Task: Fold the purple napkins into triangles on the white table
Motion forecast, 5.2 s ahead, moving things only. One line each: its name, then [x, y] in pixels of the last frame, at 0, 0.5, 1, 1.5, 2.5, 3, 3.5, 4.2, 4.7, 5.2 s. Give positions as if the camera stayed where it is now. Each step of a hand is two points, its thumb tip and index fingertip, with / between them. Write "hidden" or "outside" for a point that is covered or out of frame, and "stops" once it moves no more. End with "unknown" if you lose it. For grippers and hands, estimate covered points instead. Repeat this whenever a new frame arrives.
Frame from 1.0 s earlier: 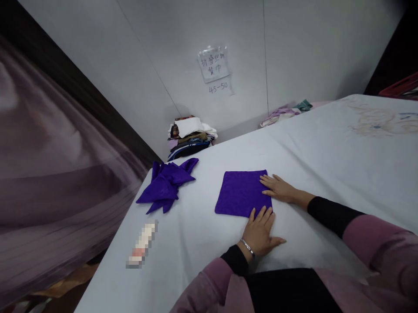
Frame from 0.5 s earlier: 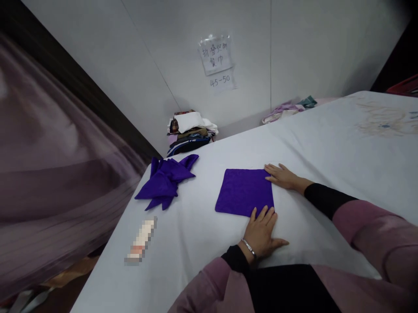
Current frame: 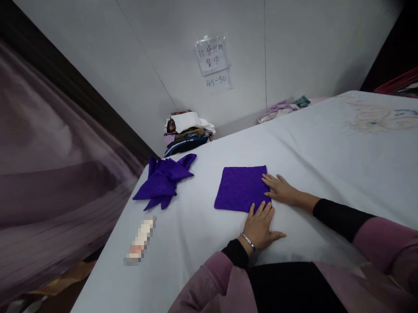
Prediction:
purple napkin: [243, 188] [243, 188] [243, 188] [243, 188] [243, 188] [248, 192] [250, 198] [255, 201] [260, 193] [264, 196]
left hand: [286, 236]/[277, 208] [283, 234]/[276, 208] [287, 237]/[277, 209] [262, 217]/[264, 209] [211, 202]/[211, 205] [234, 218]/[231, 212] [218, 191]/[215, 187] [226, 200]/[223, 199] [226, 196]/[227, 195] [231, 210]/[230, 218]
right hand: [264, 194]/[259, 179] [265, 170]/[262, 162] [266, 165]/[262, 158] [267, 222]/[257, 203] [268, 230]/[256, 214] [280, 207]/[270, 206] [284, 192]/[281, 185] [284, 180]/[283, 183] [254, 209]/[247, 199] [246, 224]/[243, 218]

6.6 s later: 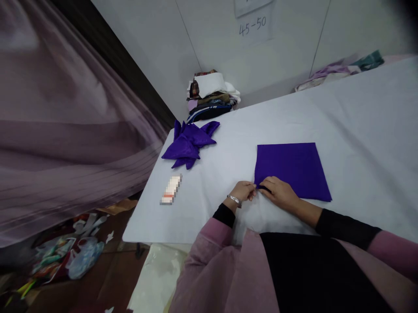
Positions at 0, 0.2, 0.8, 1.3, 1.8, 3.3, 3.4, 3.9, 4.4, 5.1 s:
left hand: [257, 185]/[255, 192] [257, 185]/[255, 192] [257, 185]/[257, 191] [257, 186]/[257, 191] [255, 187]/[254, 192] [255, 175]/[255, 176] [253, 175]/[254, 175] [234, 173]/[234, 175] [258, 192]/[260, 191] [244, 185]/[246, 187]
right hand: [261, 189]/[259, 188] [262, 187]/[260, 189] [261, 184]/[260, 188] [261, 183]/[260, 189] [261, 191]/[255, 188] [260, 186]/[254, 175] [260, 186]/[254, 175] [260, 184]/[254, 172] [274, 199]/[263, 191] [274, 201]/[263, 193]

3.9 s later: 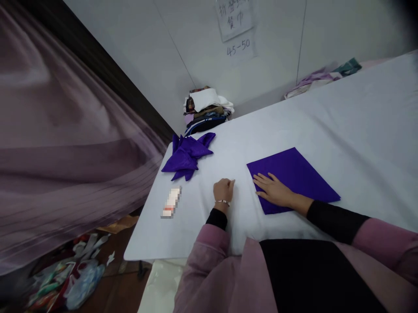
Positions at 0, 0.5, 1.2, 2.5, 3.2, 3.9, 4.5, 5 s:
left hand: [231, 181]/[232, 183] [256, 199]/[258, 197] [242, 192]/[245, 194] [258, 205]/[271, 202] [299, 208]/[303, 198] [304, 206]/[298, 189] [271, 171]/[261, 160] [272, 171]/[262, 160]
right hand: [257, 191]/[251, 179] [272, 205]/[260, 197] [272, 207]/[261, 199] [276, 215]/[265, 203] [341, 195]/[332, 183] [336, 198]/[331, 199] [276, 170]/[273, 156] [283, 161]/[284, 149]

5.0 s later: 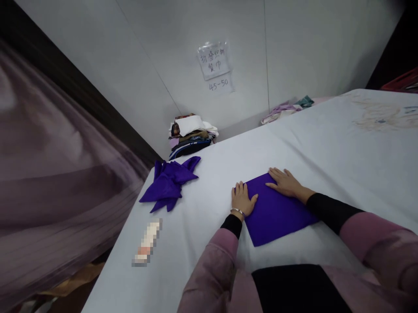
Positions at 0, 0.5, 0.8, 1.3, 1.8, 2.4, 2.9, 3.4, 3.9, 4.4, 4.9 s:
purple napkin: [273, 208] [273, 208] [273, 208] [274, 203] [276, 204] [272, 197] [273, 194] [270, 190] [268, 194] stops
left hand: [257, 194]/[247, 183] [243, 230]/[253, 219] [251, 236]/[258, 226] [252, 226]/[257, 223] [266, 233]/[272, 227] [271, 192]/[262, 197] [268, 185]/[263, 188] [243, 197]/[241, 189] [241, 210]/[241, 199] [243, 212]/[241, 211] [242, 215]/[242, 216]
right hand: [266, 183]/[266, 171] [286, 239]/[273, 223] [284, 246]/[268, 232] [273, 237]/[262, 226] [291, 231]/[279, 225] [276, 191]/[276, 189] [273, 184]/[278, 183] [273, 179]/[272, 175] [271, 181]/[269, 176] stops

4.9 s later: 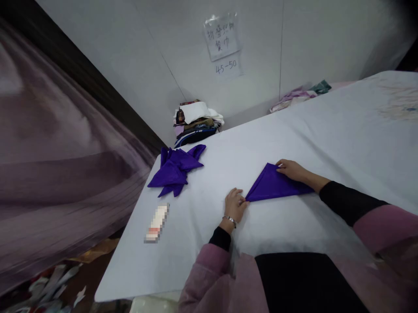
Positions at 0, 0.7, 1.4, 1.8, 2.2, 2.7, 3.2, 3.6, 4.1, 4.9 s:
left hand: [247, 203]/[246, 203] [249, 205]/[247, 207] [247, 202]/[246, 206] [245, 201]/[245, 206] [250, 194]/[251, 192] [275, 177]/[274, 166] stops
right hand: [277, 170]/[274, 167] [272, 168]/[270, 167] [272, 167]/[270, 163] [272, 167]/[270, 163] [271, 166]/[269, 163] [277, 163]/[272, 159] [324, 182]/[321, 177] [321, 182]/[319, 180] [321, 177]/[319, 178] [321, 182]/[321, 181]

